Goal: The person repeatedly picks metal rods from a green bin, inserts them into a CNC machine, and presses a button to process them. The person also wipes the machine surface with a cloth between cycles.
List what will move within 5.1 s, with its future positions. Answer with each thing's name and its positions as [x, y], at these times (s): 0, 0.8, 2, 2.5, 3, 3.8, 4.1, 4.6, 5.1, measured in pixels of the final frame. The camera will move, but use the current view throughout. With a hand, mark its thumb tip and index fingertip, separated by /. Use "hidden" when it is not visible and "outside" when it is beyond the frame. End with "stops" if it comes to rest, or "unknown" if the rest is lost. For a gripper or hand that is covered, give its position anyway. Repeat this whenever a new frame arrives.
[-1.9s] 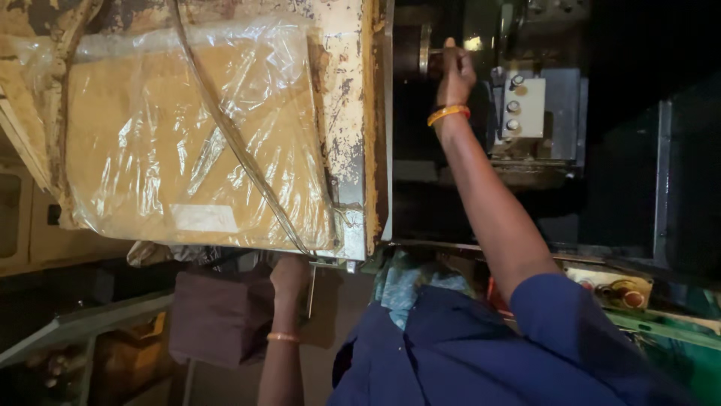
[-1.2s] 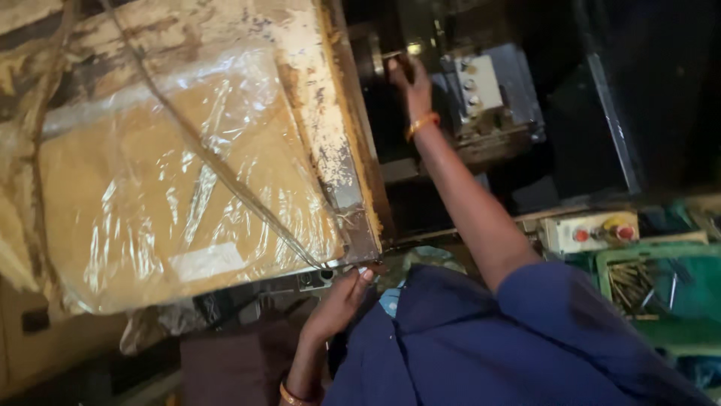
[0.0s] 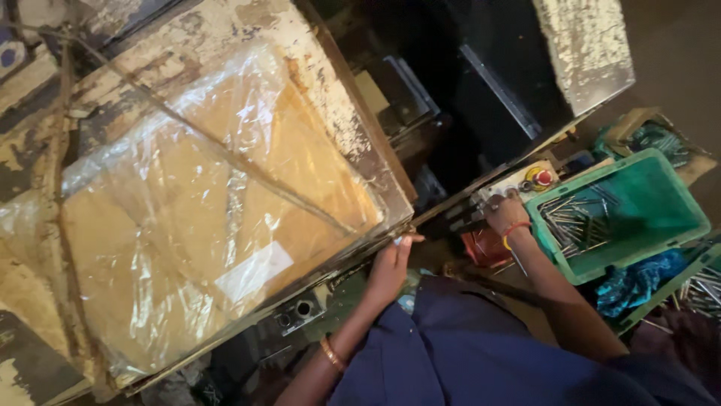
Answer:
sliding machine door with plastic-covered panel: [214, 203] [184, 221] [152, 196] stops
left hand: [407, 239]/[419, 238] [344, 283]/[364, 284] outside outside outside outside outside outside/[244, 402] outside
right hand: [476, 199]/[484, 191] [437, 377]/[448, 363] outside outside outside outside outside outside outside

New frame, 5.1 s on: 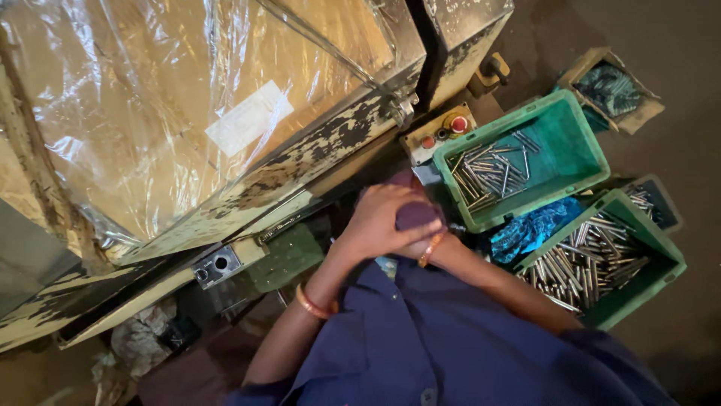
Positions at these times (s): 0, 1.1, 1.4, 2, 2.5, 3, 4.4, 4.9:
sliding machine door with plastic-covered panel: [186, 65] [186, 65] [186, 65] [186, 65] [186, 65] [186, 65] outside outside
purple cloth: [411, 205] [523, 204] [492, 209] [556, 229] stops
left hand: [426, 224]/[418, 201] [355, 176]/[375, 182] [309, 163]/[329, 167] [334, 162]/[349, 166] [511, 280]/[535, 270] [533, 267]/[551, 260] outside outside
right hand: [380, 231]/[377, 213] [500, 230]/[501, 211] [455, 225]/[464, 216] [494, 216]/[490, 207] [581, 195]/[582, 189] [648, 213]/[649, 203] outside outside

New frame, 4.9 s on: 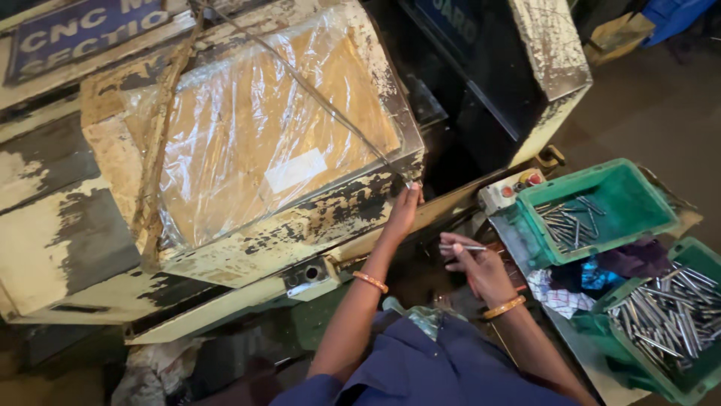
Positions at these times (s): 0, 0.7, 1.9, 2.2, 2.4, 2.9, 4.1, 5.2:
sliding machine door with plastic-covered panel: [265, 126] [253, 120] [232, 131] stops
short metal rod: hidden hidden [382, 15] [396, 0] outside [382, 4] [395, 13] [373, 20]
short metal rod: [464, 247] [472, 119] [399, 10] outside outside outside outside outside
left hand: [421, 171]/[428, 187] [408, 156]/[413, 176] [388, 137]/[399, 150] [387, 130]/[400, 145] [387, 131]/[399, 146] [387, 132]/[399, 147] [362, 182]/[361, 192] [334, 208]/[331, 211]
right hand: [461, 243]/[450, 234] [465, 136]/[458, 131] outside/[381, 12] outside outside outside outside/[380, 11] [357, 5]/[362, 18]

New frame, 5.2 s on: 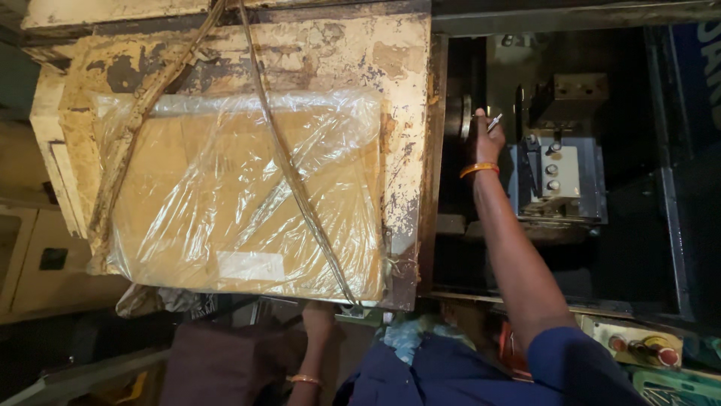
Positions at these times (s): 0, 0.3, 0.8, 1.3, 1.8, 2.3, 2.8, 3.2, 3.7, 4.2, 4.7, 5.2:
sliding machine door with plastic-covered panel: [246, 189] [246, 189] [246, 189] [246, 189] [237, 197] [220, 194] [270, 195] [365, 206] [497, 213] [547, 235] stops
short metal rod: [493, 123] [498, 123] [510, 123] [526, 128] [499, 191] outside [579, 399] [584, 388] outside outside hidden hidden
short metal rod: [473, 116] [478, 116] [494, 120] [522, 131] [486, 190] [486, 190] hidden hidden hidden hidden hidden hidden
left hand: [334, 298]/[332, 296] [334, 290]/[336, 298] [346, 318]/[336, 303] [402, 340]/[397, 318] [391, 342]/[398, 357] [355, 349]/[367, 371] [424, 375]/[434, 383] [548, 391]/[549, 395] outside outside [589, 327]/[595, 285] [591, 327]/[596, 284]
right hand: [482, 93]/[480, 109] [483, 93]/[482, 108] [498, 97]/[493, 113] [510, 98]/[508, 119] [483, 167]/[480, 170] outside/[575, 400] [572, 396]/[622, 384] [574, 394]/[640, 386] outside outside [658, 359]/[703, 321] [648, 346]/[696, 302]

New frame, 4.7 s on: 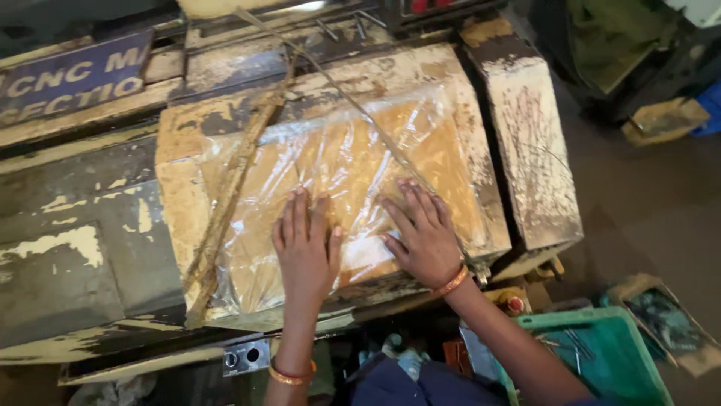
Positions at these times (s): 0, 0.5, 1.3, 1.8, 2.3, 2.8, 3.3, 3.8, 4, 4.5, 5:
left hand: [335, 229]/[321, 197] [333, 227]/[317, 195] [306, 234]/[289, 199] [305, 245]/[286, 208] [307, 245]/[288, 208] [311, 243]/[292, 206] [311, 240]/[292, 204] stops
right hand: [383, 237]/[384, 200] [379, 232]/[378, 190] [353, 216]/[355, 178] [350, 222]/[349, 186] [350, 224]/[348, 188] [354, 222]/[352, 187] stops

